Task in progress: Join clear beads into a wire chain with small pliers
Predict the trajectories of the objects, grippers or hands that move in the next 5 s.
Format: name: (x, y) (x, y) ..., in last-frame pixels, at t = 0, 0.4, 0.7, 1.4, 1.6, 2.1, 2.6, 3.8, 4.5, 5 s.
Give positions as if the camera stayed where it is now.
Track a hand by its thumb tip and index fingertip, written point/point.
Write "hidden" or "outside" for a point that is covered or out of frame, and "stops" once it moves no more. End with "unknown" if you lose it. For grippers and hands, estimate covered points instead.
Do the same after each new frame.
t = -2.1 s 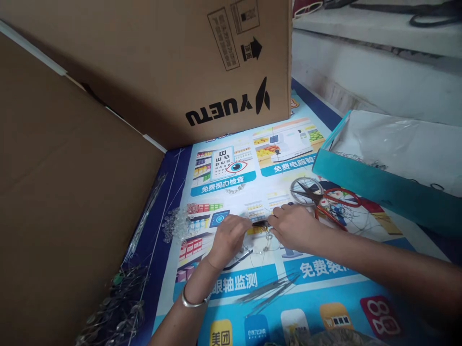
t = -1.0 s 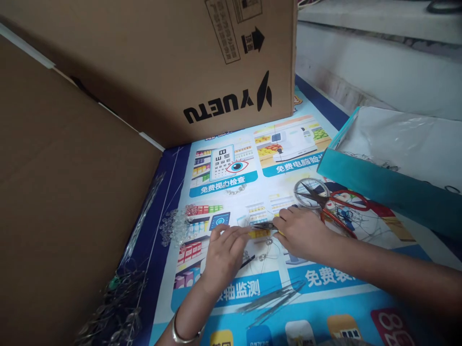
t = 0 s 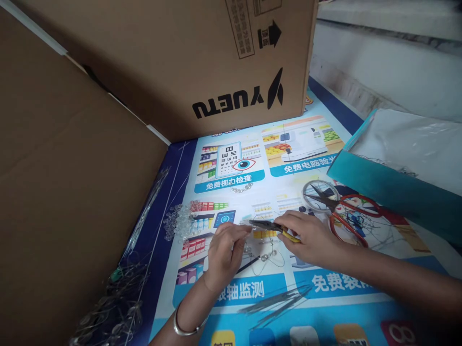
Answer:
small yellow-handled pliers: (276, 227) (276, 227) (274, 229) (276, 231) (278, 230) (276, 231) (277, 231) (272, 234) (268, 237) (277, 239)
wire chain of clear beads: (268, 254) (270, 256) (270, 259) (271, 260) (271, 261) (271, 261) (271, 260) (272, 262) (276, 265) (278, 266)
left hand: (243, 237)/(248, 235) (250, 239)/(257, 240) (250, 235)/(256, 233) (256, 237)/(259, 224) (255, 236)/(258, 218) (255, 230)/(259, 228) (253, 235)/(260, 232) (252, 236)/(257, 237) (251, 238)/(257, 238) (254, 237)/(255, 237)
right hand: (282, 235)/(273, 225) (290, 230)/(284, 228) (288, 231)/(283, 229) (288, 235)/(284, 231) (287, 234)/(284, 231) (287, 234)/(284, 233) (286, 234)/(282, 232) (289, 239)/(281, 235) (283, 236)/(282, 236) (293, 244)/(289, 242)

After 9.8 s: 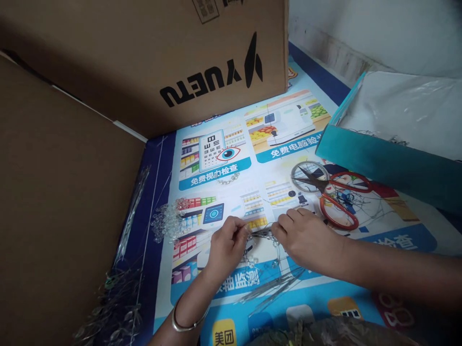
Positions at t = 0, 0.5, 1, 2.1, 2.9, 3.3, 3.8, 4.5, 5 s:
wire chain of clear beads: (275, 259) (275, 263) (257, 277) (253, 279) (255, 279) (256, 278) (267, 273) stops
left hand: (246, 228)/(244, 228) (245, 226)/(243, 228) (244, 226)/(242, 229) (243, 228)/(243, 231) (243, 229)/(243, 231) (244, 230)/(243, 233) (245, 229)/(245, 231) (246, 230)/(245, 235) (249, 235)/(250, 239)
right hand: (285, 235)/(278, 230) (284, 237)/(280, 234) (282, 241)/(278, 234) (279, 244)/(276, 235) (278, 244)/(278, 236) (278, 244)/(280, 237) stops

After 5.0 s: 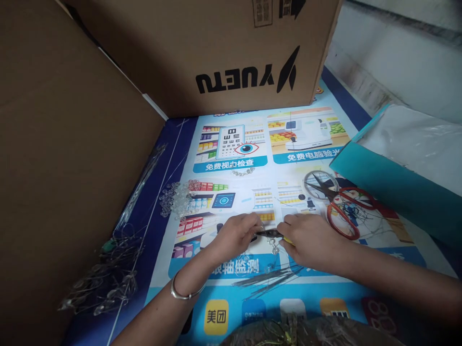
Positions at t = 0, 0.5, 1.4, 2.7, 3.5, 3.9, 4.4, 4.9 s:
small yellow-handled pliers: (277, 234) (280, 231) (283, 224) (281, 229) stops
wire chain of clear beads: (271, 263) (272, 261) (280, 252) (278, 257) stops
left hand: (257, 227)/(257, 231) (256, 228)/(260, 229) (253, 234)/(263, 234) (254, 233)/(264, 235) (257, 240)/(263, 242) (253, 232)/(260, 233) (251, 231)/(261, 231) (253, 226)/(259, 229)
right hand: (284, 240)/(285, 237) (286, 242)/(288, 235) (292, 233)/(288, 223) (292, 235)/(286, 227) stops

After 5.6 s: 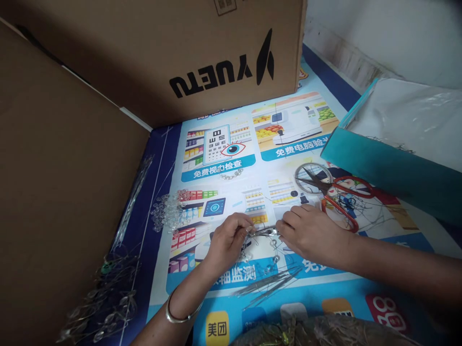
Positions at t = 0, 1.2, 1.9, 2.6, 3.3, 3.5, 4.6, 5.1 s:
small yellow-handled pliers: (274, 231) (276, 228) (281, 225) (281, 224) (282, 225) (284, 226) (279, 227) (272, 234)
wire chain of clear beads: (273, 260) (274, 258) (263, 235) (263, 236) (266, 237) (267, 238) (256, 245) (248, 255)
left hand: (247, 227)/(251, 231) (249, 233)/(254, 231) (244, 229)/(249, 216) (243, 222)/(249, 213) (254, 224)/(260, 222) (252, 226)/(257, 225) (235, 223)/(240, 229) (233, 228)/(238, 232)
right hand: (286, 234)/(283, 230) (286, 236)/(285, 233) (284, 232)/(282, 223) (282, 233)/(279, 220) (284, 235)/(279, 221) (285, 234)/(281, 221) (283, 237)/(277, 223) (276, 245)/(269, 231)

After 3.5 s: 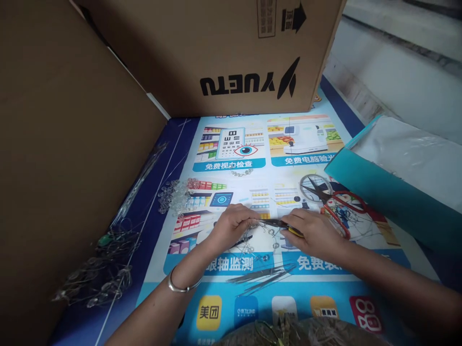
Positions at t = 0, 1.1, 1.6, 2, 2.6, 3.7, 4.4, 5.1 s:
small yellow-handled pliers: (284, 225) (281, 224) (274, 229) (278, 225) (276, 230) (278, 227) stops
wire chain of clear beads: (269, 234) (260, 236) (252, 244) (254, 242) (253, 244) (255, 242) stops
left hand: (256, 221)/(261, 220) (244, 214)/(247, 220) (244, 217)/(246, 223) (245, 217)/(246, 221) (244, 218)/(246, 222) (245, 218)/(248, 222) (248, 217)/(247, 219) (249, 218)/(249, 220)
right hand: (285, 232)/(282, 221) (284, 233)/(280, 221) (278, 239)/(272, 226) (281, 236)/(277, 223) (280, 238)/(274, 226) (281, 235)/(276, 224) stops

